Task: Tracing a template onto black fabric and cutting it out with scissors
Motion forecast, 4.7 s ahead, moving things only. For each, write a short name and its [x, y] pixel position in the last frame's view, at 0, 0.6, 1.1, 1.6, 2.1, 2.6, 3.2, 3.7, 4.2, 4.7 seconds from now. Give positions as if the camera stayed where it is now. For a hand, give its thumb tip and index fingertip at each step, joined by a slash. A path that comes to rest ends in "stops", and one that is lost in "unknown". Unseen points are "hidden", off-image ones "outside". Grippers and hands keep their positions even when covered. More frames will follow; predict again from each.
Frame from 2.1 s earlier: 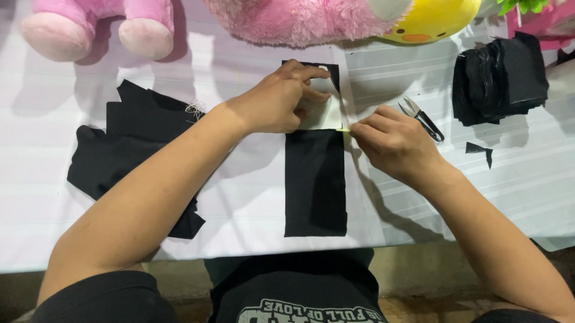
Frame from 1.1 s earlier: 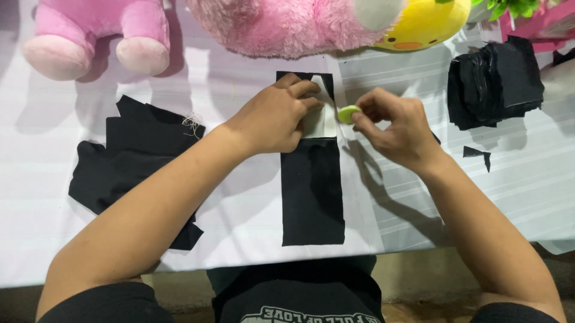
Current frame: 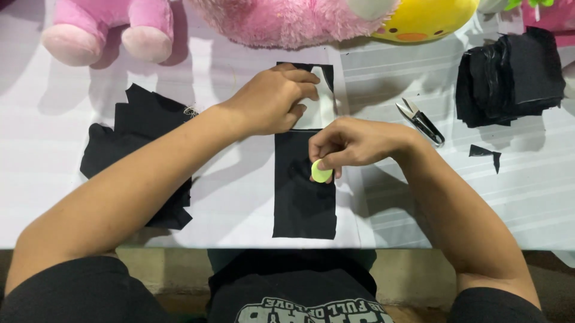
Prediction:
yellow-green tailor's chalk: [322, 170] [342, 160] [345, 179] [336, 193] [327, 197] [326, 195] [359, 95] hidden hidden hidden
left hand: [302, 107]/[313, 97] [300, 120]/[312, 105] [296, 123]/[306, 106] [293, 126]/[302, 105] [294, 126]/[302, 105] [295, 127]/[303, 110] [294, 119]/[304, 108] [276, 121]/[295, 98] [278, 123]/[291, 103] [278, 125]/[295, 110]
right hand: [321, 165]/[319, 173] [336, 155]/[335, 159] [343, 178]/[342, 180] [329, 193]/[331, 195] [325, 195]/[321, 197] [324, 193]/[319, 196] [351, 90]/[367, 81] [321, 112]/[321, 92] stops

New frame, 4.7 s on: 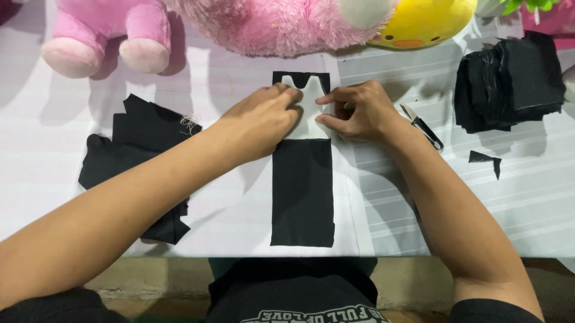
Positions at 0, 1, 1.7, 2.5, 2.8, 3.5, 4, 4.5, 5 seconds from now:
yellow-green tailor's chalk: hidden [352, 66] [335, 78] [327, 88] [324, 79] [323, 68] [306, 69] [316, 60] [305, 77]
left hand: [277, 132]/[294, 117] [306, 120]/[313, 116] [315, 129]/[316, 116] [320, 127]/[317, 114] [319, 128]/[317, 115] [319, 128]/[321, 105] [321, 127]/[320, 106] [320, 128]/[320, 106] [320, 130]/[318, 112]
right hand: [319, 118]/[318, 104] [341, 64]/[337, 60] [332, 81]/[339, 80] [329, 86]/[340, 95] [326, 81]/[337, 88] [324, 67]/[324, 63] [313, 70]/[309, 67] [325, 65]/[321, 55] [314, 75]/[312, 76]

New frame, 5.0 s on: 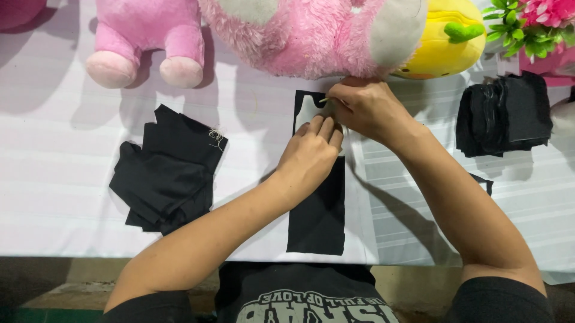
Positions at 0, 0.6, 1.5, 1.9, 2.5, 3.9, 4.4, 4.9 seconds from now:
right hand: [334, 98]/[332, 99] [330, 100]/[333, 103] [325, 103]/[327, 104] [335, 101]/[331, 96] [331, 106]/[329, 104] [330, 100]/[334, 98] [322, 102]/[325, 99] [319, 101]/[317, 86]

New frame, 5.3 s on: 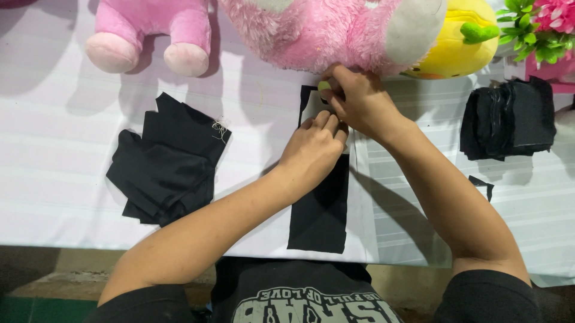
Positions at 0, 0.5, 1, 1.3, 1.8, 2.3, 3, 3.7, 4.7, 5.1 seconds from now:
yellow-green tailor's chalk: [324, 88] [346, 96] [345, 102] [335, 96] [322, 88] [325, 87] [315, 87] [336, 86] [311, 95] hidden
left hand: [341, 145]/[335, 137] [340, 138]/[339, 132] [334, 139]/[326, 115] [334, 139]/[324, 115] [335, 141]/[323, 117] [335, 141]/[323, 115] [335, 141]/[322, 120] [335, 140]/[324, 121] [336, 128]/[340, 110] [331, 140]/[341, 126]
right hand: [325, 95]/[322, 80] [348, 94]/[345, 83] [348, 99]/[350, 95] [338, 94]/[340, 87] [324, 89]/[337, 91] [330, 88]/[337, 89] [324, 91]/[332, 97] [341, 89]/[340, 84] [319, 95]/[321, 96] [328, 96]/[327, 94]

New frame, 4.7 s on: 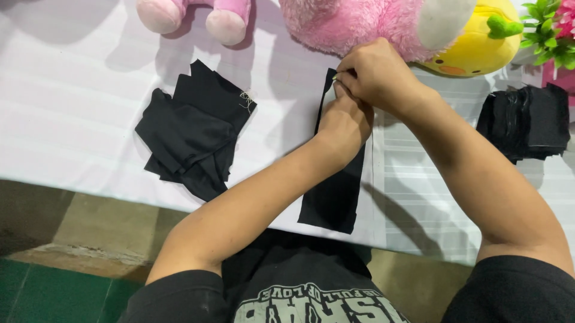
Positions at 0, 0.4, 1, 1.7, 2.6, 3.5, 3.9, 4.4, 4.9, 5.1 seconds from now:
yellow-green tailor's chalk: [336, 77] hidden hidden hidden hidden [396, 60] [361, 94] [357, 110] stops
left hand: [355, 113]/[360, 98] [349, 125]/[359, 114] [354, 122]/[362, 118] [353, 124]/[360, 109] [357, 120]/[361, 115] [342, 81]/[342, 85] [324, 78]/[349, 84] [324, 79]/[344, 79] [329, 119]/[344, 83] [328, 123]/[341, 79]
right hand: [343, 77]/[345, 79] [351, 81]/[350, 78] [339, 83]/[345, 90] [338, 81]/[344, 89] [339, 85]/[343, 92] [408, 59]/[407, 58] [366, 98]/[368, 89] [351, 113]/[358, 109] [359, 115]/[358, 99] [357, 113]/[358, 98]

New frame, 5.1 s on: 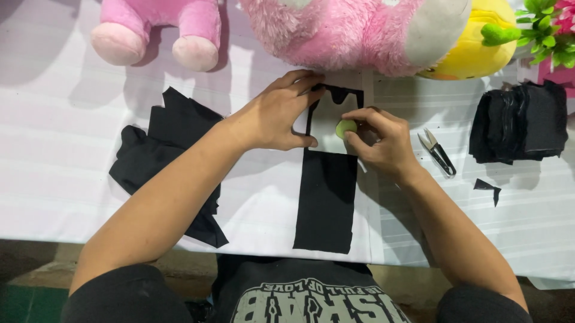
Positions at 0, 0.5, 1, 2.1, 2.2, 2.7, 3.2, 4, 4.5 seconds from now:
yellow-green tailor's chalk: [346, 129] [356, 127] [372, 134] [367, 137] [367, 138] [368, 138] [368, 137] [380, 113] [335, 112]
right hand: [345, 130]/[345, 115] [349, 127]/[354, 122] [362, 130]/[363, 125] [344, 134]/[352, 117] [343, 133]/[351, 117] [343, 134]/[352, 118] [343, 134]/[352, 118] [371, 113]/[381, 104] [343, 116]/[333, 108]

